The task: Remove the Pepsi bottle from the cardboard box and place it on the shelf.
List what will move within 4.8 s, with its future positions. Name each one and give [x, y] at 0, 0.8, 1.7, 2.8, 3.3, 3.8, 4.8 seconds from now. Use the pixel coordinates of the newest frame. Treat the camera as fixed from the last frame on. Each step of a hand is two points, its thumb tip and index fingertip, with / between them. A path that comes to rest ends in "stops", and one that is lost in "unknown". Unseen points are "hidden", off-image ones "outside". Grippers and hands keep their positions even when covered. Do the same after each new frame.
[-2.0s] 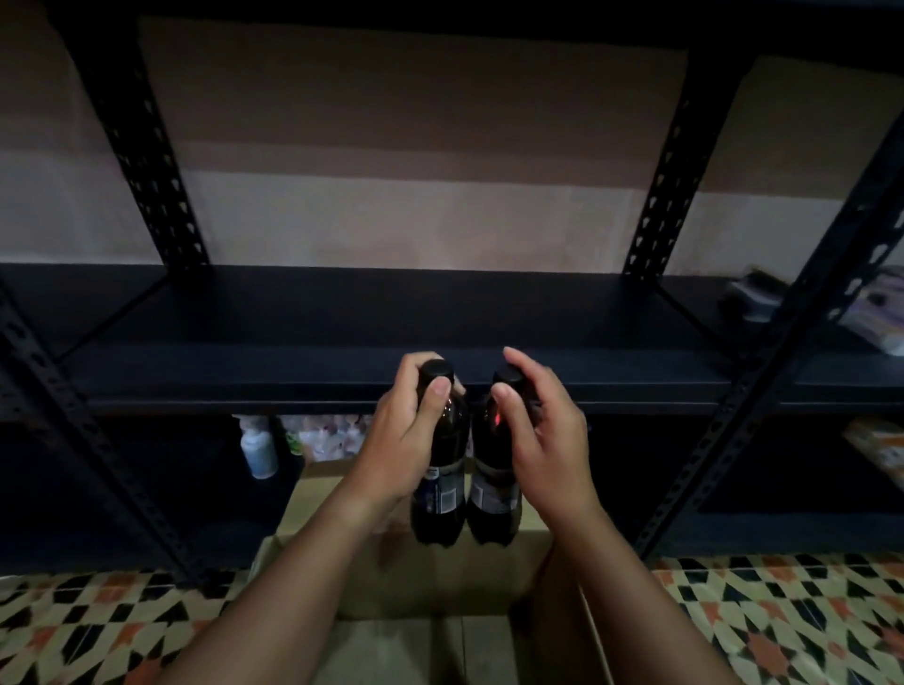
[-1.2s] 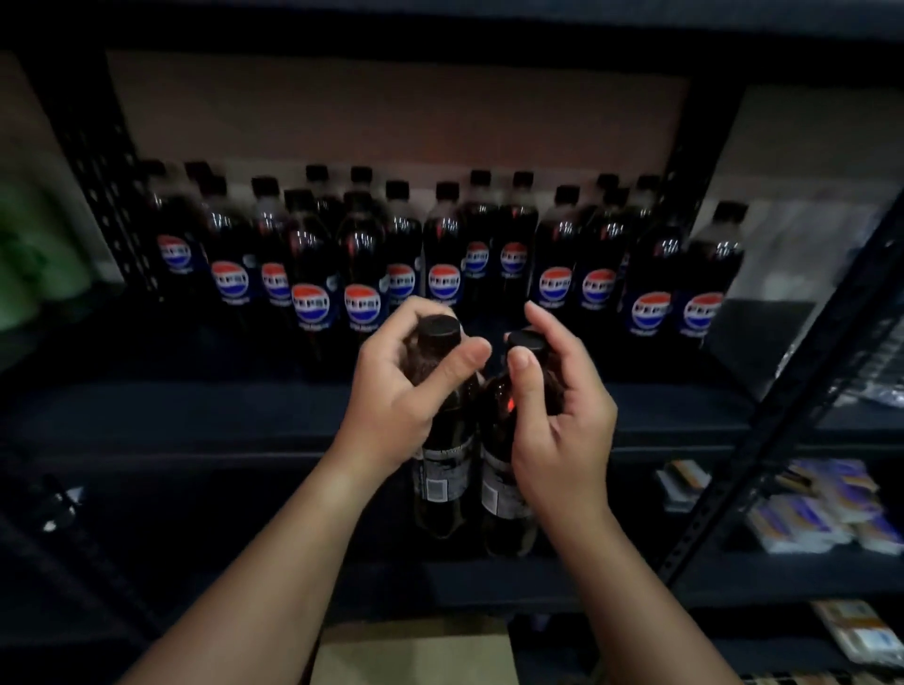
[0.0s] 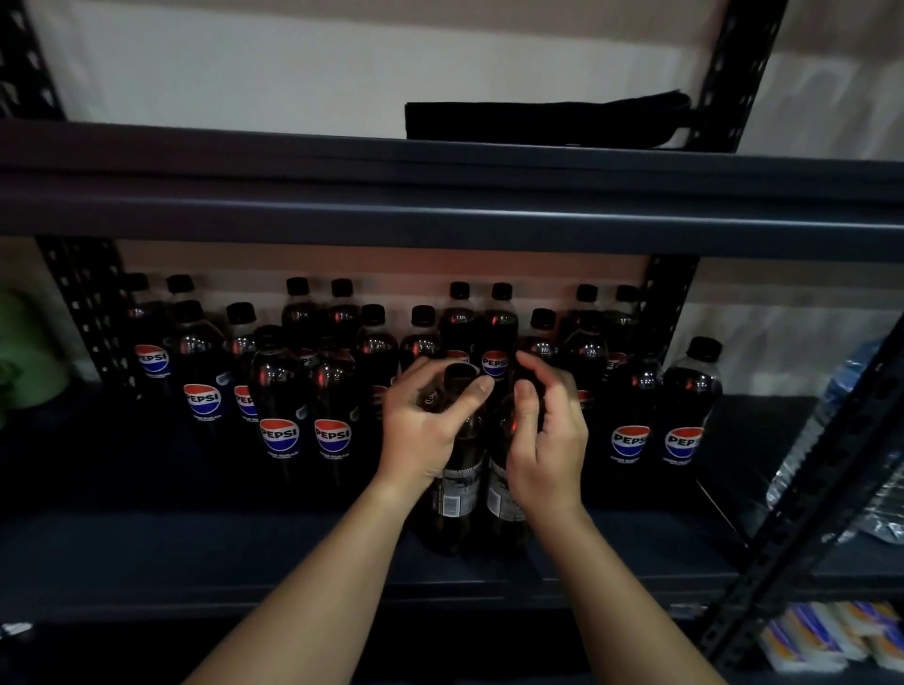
Pepsi bottle: [456, 463] [456, 448] [458, 452] [455, 448] [453, 445] [457, 444] [457, 428]
Pepsi bottle: [504, 466] [516, 453] [518, 453] [513, 449] [510, 446] [513, 447] [513, 430]
left hand: [486, 377]/[474, 369] [490, 489]/[442, 427] [470, 503]/[439, 460] [472, 506]/[439, 460] [473, 502]/[434, 449] [469, 501]/[436, 455] [471, 483]/[436, 445]
right hand: [527, 383]/[522, 356] [479, 493]/[543, 429] [486, 511]/[534, 467] [485, 516]/[531, 464] [474, 518]/[536, 456] [477, 512]/[533, 459] [489, 486]/[527, 447]

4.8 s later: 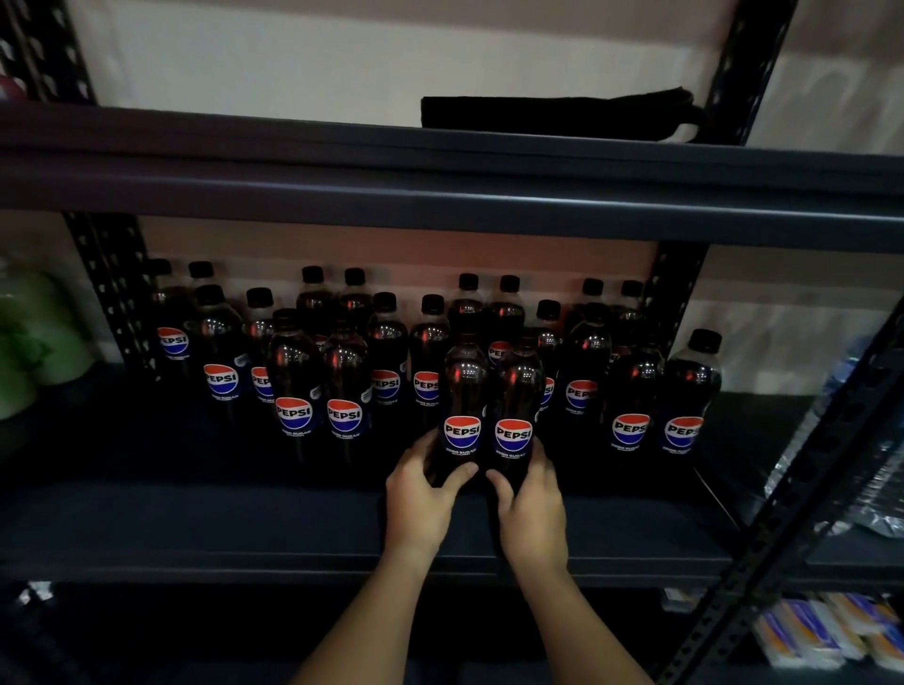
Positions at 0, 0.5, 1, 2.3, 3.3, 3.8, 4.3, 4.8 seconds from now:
Pepsi bottle: hidden hidden hidden outside outside outside outside [248, 510]
Pepsi bottle: hidden hidden hidden outside outside outside outside [318, 517]
left hand: [475, 465]/[443, 428] [451, 504]/[436, 477] outside outside outside outside [297, 589]/[320, 584] [263, 374]/[287, 385]
right hand: [493, 468]/[531, 433] [490, 515]/[535, 472] outside outside outside outside [365, 614]/[363, 577] [347, 407]/[339, 378]

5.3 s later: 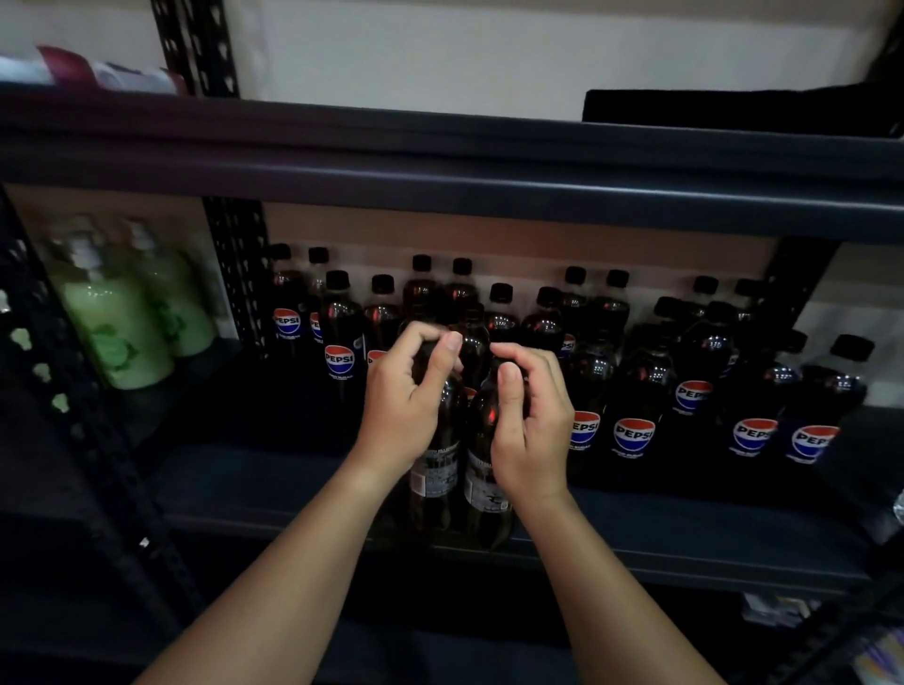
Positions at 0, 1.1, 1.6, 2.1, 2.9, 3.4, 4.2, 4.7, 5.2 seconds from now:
Pepsi bottle: [436, 446] [488, 437] [491, 433] [489, 431] [491, 432] [492, 433] [495, 431] [492, 428] [490, 423]
Pepsi bottle: [487, 458] [539, 444] [553, 440] [552, 440] [552, 439] [551, 439] [552, 438] stops
left hand: [453, 335]/[460, 352] [510, 351]/[509, 338] [521, 451]/[466, 387] [496, 478]/[472, 437] [511, 495]/[473, 451] [515, 502]/[472, 452] [503, 495]/[476, 449] [501, 497]/[475, 446] [499, 490]/[476, 437]
right hand: [512, 366]/[498, 347] [540, 363]/[550, 339] [522, 456]/[604, 392] [526, 496]/[559, 456] [508, 506]/[562, 457] [510, 508]/[561, 460] [525, 501]/[563, 455] [522, 498]/[562, 458] [519, 496]/[561, 456]

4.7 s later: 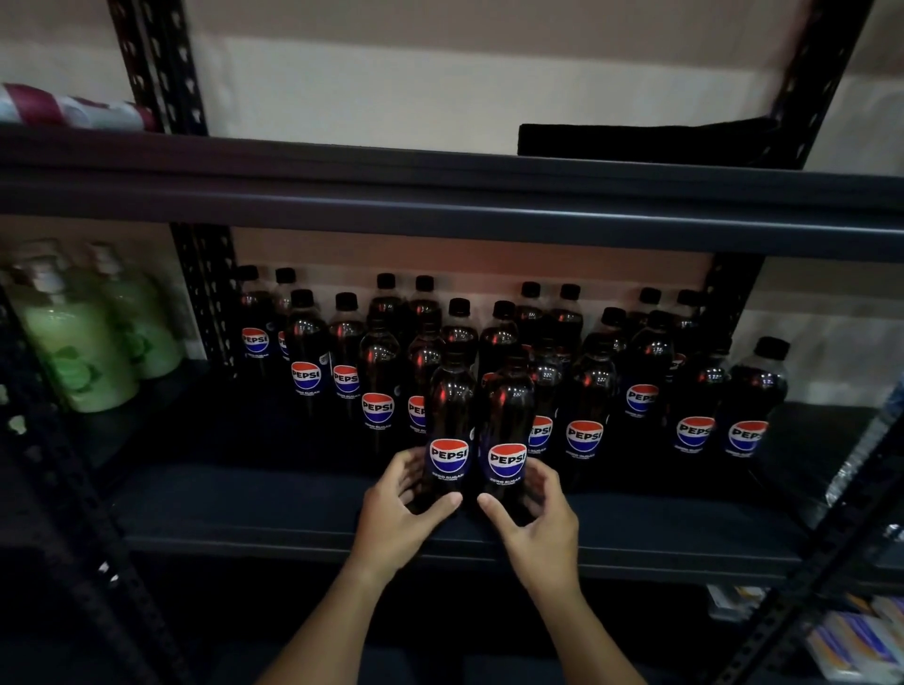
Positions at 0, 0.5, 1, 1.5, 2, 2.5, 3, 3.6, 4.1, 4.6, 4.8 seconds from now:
left hand: [460, 501]/[435, 453] [458, 495]/[435, 444] [459, 496]/[432, 446] [459, 497]/[434, 444] [452, 495]/[412, 444] [426, 638]/[414, 626] outside outside outside outside outside
right hand: [479, 500]/[516, 460] [476, 498]/[516, 459] [477, 497]/[516, 457] [479, 495]/[515, 456] [475, 516]/[529, 465] [444, 656]/[464, 629] outside outside outside outside outside

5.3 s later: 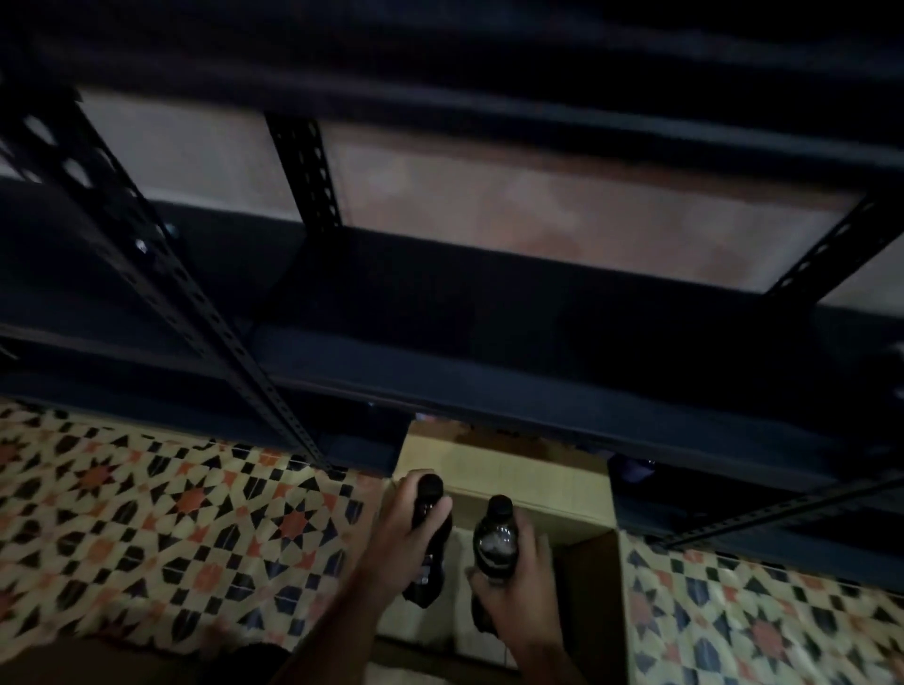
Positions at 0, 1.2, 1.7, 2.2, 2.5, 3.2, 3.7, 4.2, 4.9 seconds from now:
Pepsi bottle: [428, 542] hidden hidden hidden hidden outside outside outside outside

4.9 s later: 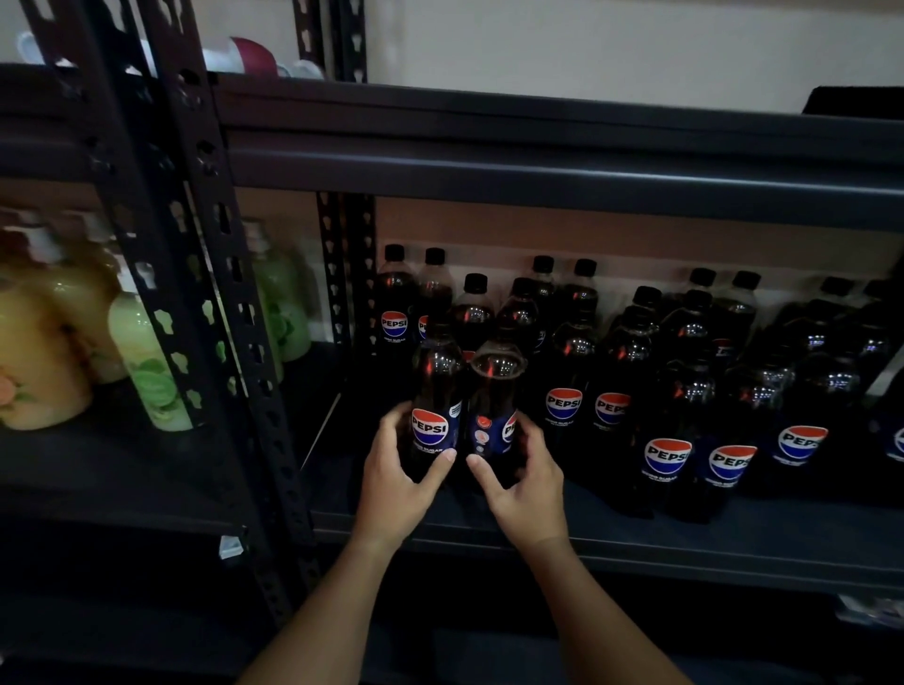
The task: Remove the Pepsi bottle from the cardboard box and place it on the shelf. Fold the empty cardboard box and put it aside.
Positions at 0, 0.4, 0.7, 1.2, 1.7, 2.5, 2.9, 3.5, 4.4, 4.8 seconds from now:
Pepsi bottle: [436, 407] [434, 406] [434, 405] [434, 404] [416, 393] [404, 382] [403, 383] [402, 383] [392, 386] hidden
Pepsi bottle: [493, 411] [492, 410] [491, 409] [491, 409] [470, 395] [457, 385] [458, 386] [455, 385] [436, 381] hidden
left hand: [451, 454]/[419, 406] [447, 450]/[417, 404] [446, 449]/[417, 405] [445, 450]/[417, 405] [430, 443]/[394, 396] [416, 424]/[378, 386] [418, 428]/[377, 388] [419, 437]/[379, 398] outside/[495, 679] outside
right hand: [471, 459]/[509, 411] [469, 462]/[507, 412] [464, 459]/[506, 412] [464, 459]/[507, 413] [449, 446]/[487, 399] [438, 433]/[477, 389] [439, 434]/[480, 391] [442, 436]/[482, 393] outside outside

